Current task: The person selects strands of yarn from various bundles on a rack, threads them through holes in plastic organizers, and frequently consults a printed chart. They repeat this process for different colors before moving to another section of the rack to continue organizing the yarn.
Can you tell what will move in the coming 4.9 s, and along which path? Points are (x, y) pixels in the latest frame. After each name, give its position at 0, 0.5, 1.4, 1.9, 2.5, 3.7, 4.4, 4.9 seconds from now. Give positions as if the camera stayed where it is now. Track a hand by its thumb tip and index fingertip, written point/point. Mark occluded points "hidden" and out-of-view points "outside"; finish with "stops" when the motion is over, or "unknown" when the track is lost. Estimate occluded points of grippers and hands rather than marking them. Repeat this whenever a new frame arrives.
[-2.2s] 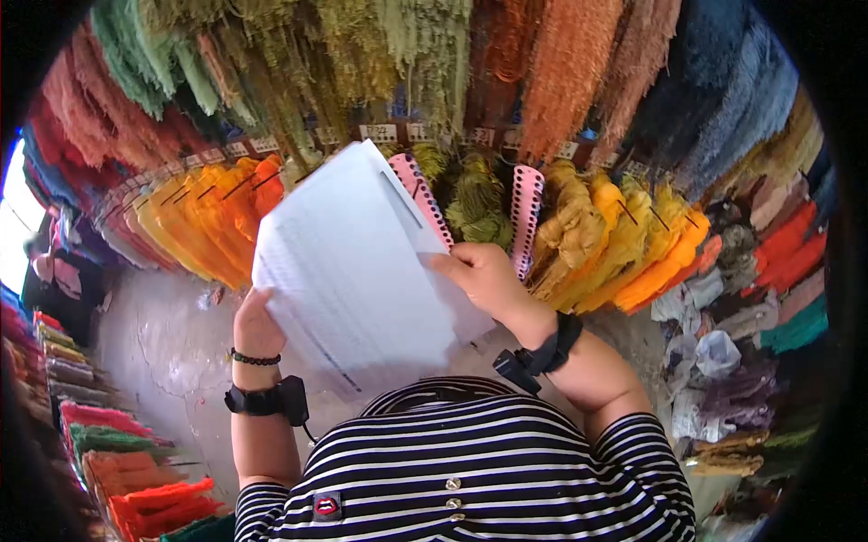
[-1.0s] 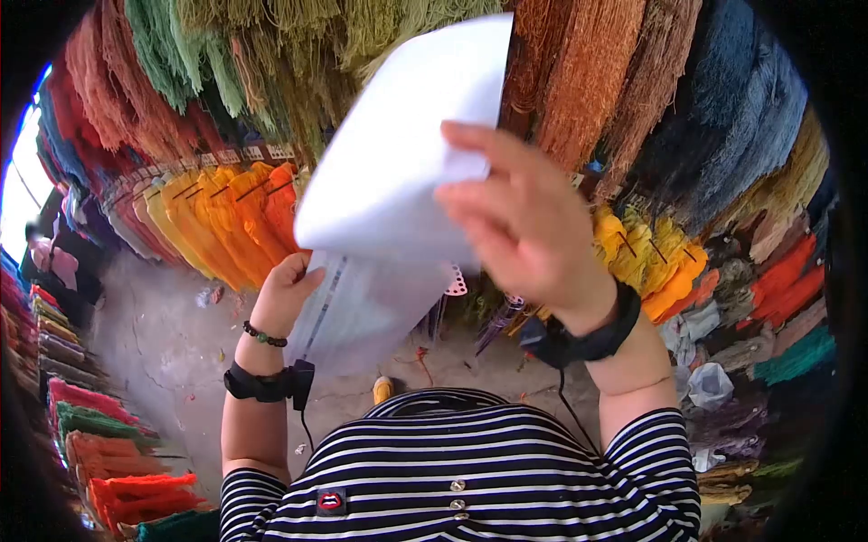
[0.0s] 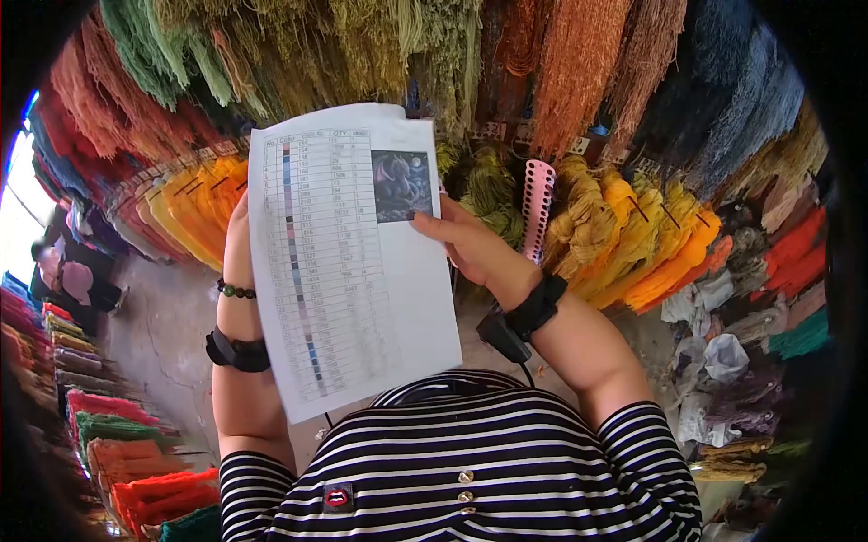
printed paper color chart: (353, 257) (351, 253) (377, 243) (390, 243) (398, 253) (262, 246) (266, 249) (273, 255)
pink plastic thread organizer: (420, 194) (420, 194) hidden hidden hidden (411, 196) (343, 192) (377, 201)
pink plastic thread organizer: hidden hidden hidden hidden hidden (382, 202) (367, 190) (399, 209)
left hand: (268, 190)/(281, 179) (269, 200)/(285, 194) (292, 236)/(320, 225) (319, 264)/(337, 232) (348, 282)/(344, 243) (222, 261)/(217, 247) (228, 256)/(224, 243) (232, 263)/(228, 251)
right hand: (416, 218)/(403, 194) (417, 242)/(414, 217) (435, 229)/(436, 196) (457, 235)/(457, 203) (462, 246)/(461, 215) (435, 200)/(443, 196) (370, 209)/(375, 206) (410, 234)/(410, 225)

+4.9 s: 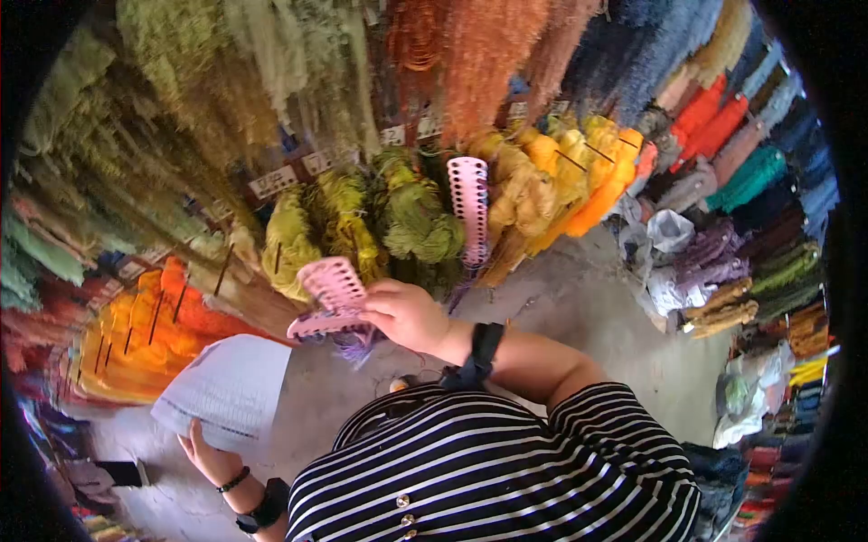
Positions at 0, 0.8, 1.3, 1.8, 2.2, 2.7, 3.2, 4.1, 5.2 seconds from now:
printed paper color chart: (228, 390) (220, 358) (385, 326) (688, 240) (724, 186) (682, 129) (611, 78) (472, 33) (458, 140)
pink plastic thread organizer: (332, 324) (473, 235) (636, 330) (714, 326) (738, 271) (716, 186) (655, 95) (480, 17) (302, 53)
pink plastic thread organizer: (339, 289) (466, 198) (644, 309) (721, 324) hidden hidden hidden hidden (289, 57)
pink plastic thread organizer: (469, 209) (469, 170) (663, 299) (734, 321) (751, 265) (724, 175) (656, 83) (460, 14) (270, 85)
left hand: (199, 426)/(185, 413) (167, 392)/(155, 370) (397, 389)/(333, 341) (697, 240)/(697, 218) (717, 181)/(716, 177) (685, 134)/(679, 128) (621, 86)/(616, 82) (498, 37)/(491, 35) (495, 131)/(498, 147)
right hand: (368, 313)/(363, 304) (481, 229)/(485, 213) (651, 332)/(650, 322) (721, 335)/(723, 332) (742, 279)/(744, 277) (723, 191)/(723, 187) (661, 96)/(659, 93) (480, 12)/(476, 12) (294, 49)/(289, 54)

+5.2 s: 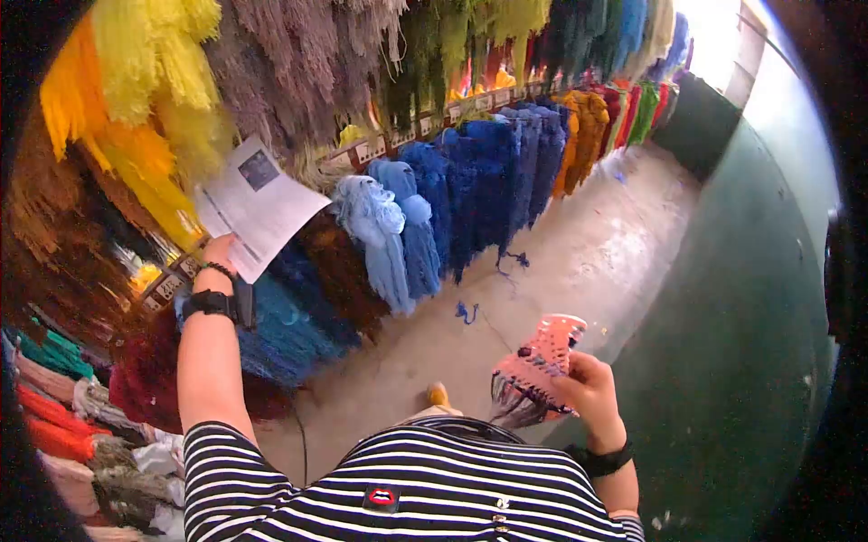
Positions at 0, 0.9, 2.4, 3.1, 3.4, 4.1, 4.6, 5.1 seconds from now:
pink plastic thread organizer: (532, 379) (431, 231) (459, 201) (477, 199) (454, 193) (431, 205) stops
pink plastic thread organizer: (545, 352) (389, 223) (425, 202) (402, 213) (366, 254) (396, 224) stops
pink plastic thread organizer: (562, 331) (355, 257) (369, 257) (424, 296) (448, 295) stops
left hand: (230, 233)/(234, 231) (367, 222)/(372, 216) (392, 182)/(396, 182) (367, 199)/(366, 203) (312, 238)/(309, 242) (358, 181)/(352, 186) (357, 191)/(350, 193) (463, 397)/(458, 400)
right hand: (556, 381)/(554, 360) (422, 225)/(413, 226) (453, 201)/(445, 193) (477, 198)/(474, 195) (452, 189)/(448, 186) (433, 199)/(432, 196) (477, 204)/(475, 203) (528, 303)/(522, 299)

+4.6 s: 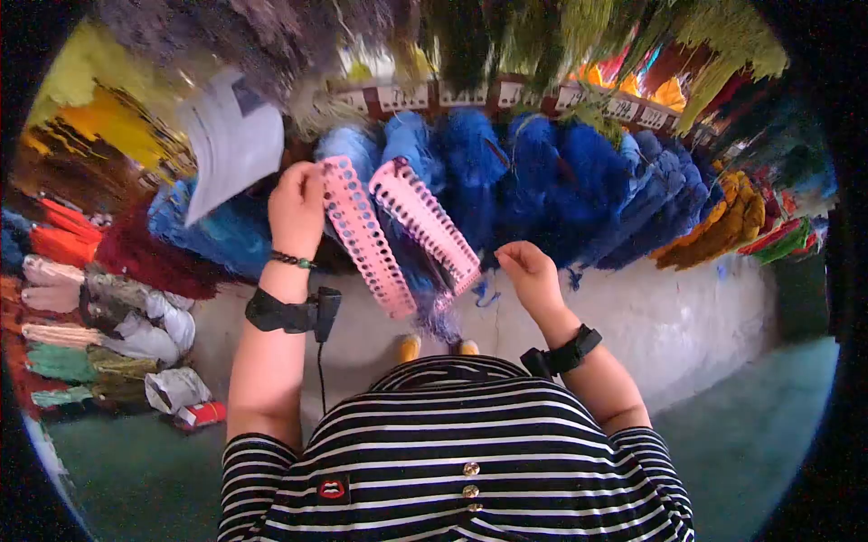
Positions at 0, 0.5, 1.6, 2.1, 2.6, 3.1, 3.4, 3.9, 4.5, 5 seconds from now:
pink plastic thread organizer: (451, 289) (451, 289) (454, 288) (465, 327) (326, 420) (316, 391) (310, 369) (337, 332) (411, 335) (562, 259)
left hand: (318, 172)/(313, 168) (384, 399)/(381, 395) (409, 425)/(405, 420) (399, 426)/(397, 421) (306, 423)/(276, 407) (265, 411)/(263, 407) (246, 419)/(251, 416) (313, 419)/(316, 415) (388, 327)/(388, 315) (449, 330)/(448, 317)
right hand: (502, 255)/(503, 251) (510, 366)/(510, 356) (452, 299)/(450, 290) (456, 324)/(457, 320) (313, 414)/(317, 412) (359, 391)/(349, 373) (346, 335)/(329, 309) (348, 333)/(335, 326) (427, 321)/(421, 315) (578, 248)/(585, 257)

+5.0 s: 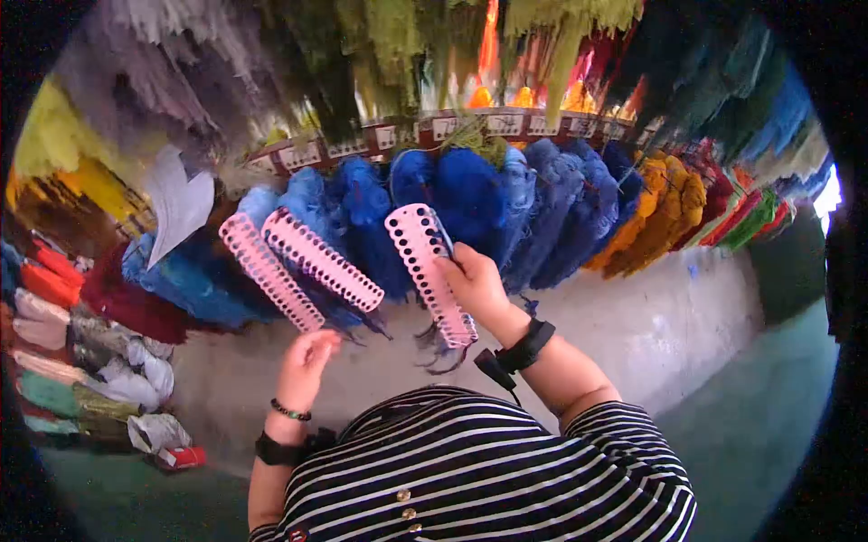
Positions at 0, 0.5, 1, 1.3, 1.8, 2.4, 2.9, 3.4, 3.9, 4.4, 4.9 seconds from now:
pink plastic thread organizer: (431, 275) (438, 246) (413, 220) stops
left hand: (327, 345)/(330, 335) (319, 357)/(323, 351) (318, 370)/(323, 366) (281, 365)/(287, 359) (138, 285)/(159, 280) (143, 255)/(158, 249) (124, 265)/(128, 259) (45, 157)/(49, 139) unknown
right hand: (439, 262)/(452, 270) (443, 229)/(453, 234) (430, 224)/(437, 211) (459, 239)/(462, 221) (442, 256)/(447, 244) (326, 250)/(330, 239) (258, 160)/(256, 144) unknown

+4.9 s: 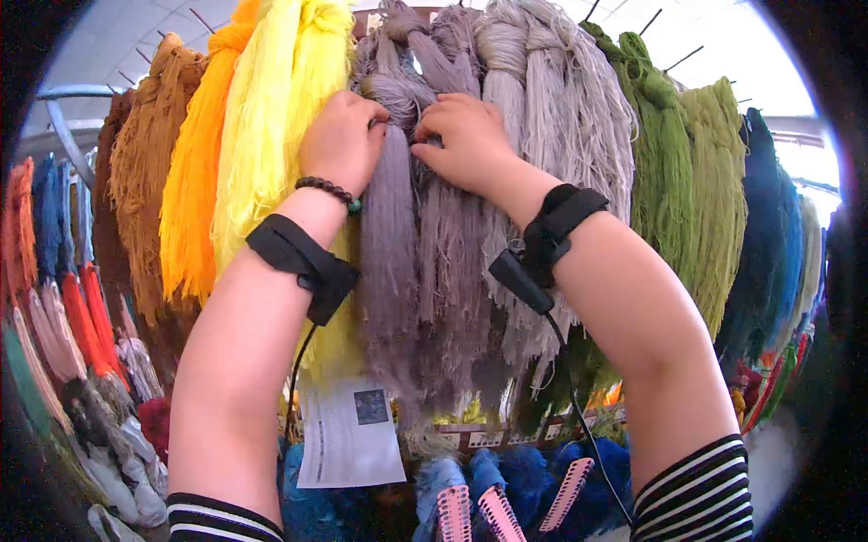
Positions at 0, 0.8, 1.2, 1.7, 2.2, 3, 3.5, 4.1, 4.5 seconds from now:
thin gray-purple yarn strand: hidden hidden hidden (490, 441) outside (602, 514) (613, 497) hidden hidden
left hand: (378, 125)/(378, 116) (282, 314)/(283, 308) (302, 411)/(281, 379) outside outside (554, 530)/(556, 531) (566, 483)/(559, 479) (577, 460)/(578, 447) (577, 466)/(580, 452)
right hand: (420, 147)/(425, 136) (421, 159)/(424, 147) (462, 286)/(462, 264) outside (602, 525)/(599, 530) (684, 406)/(670, 421) (629, 471)/(623, 469) (587, 486)/(580, 483) (580, 475)/(571, 474)

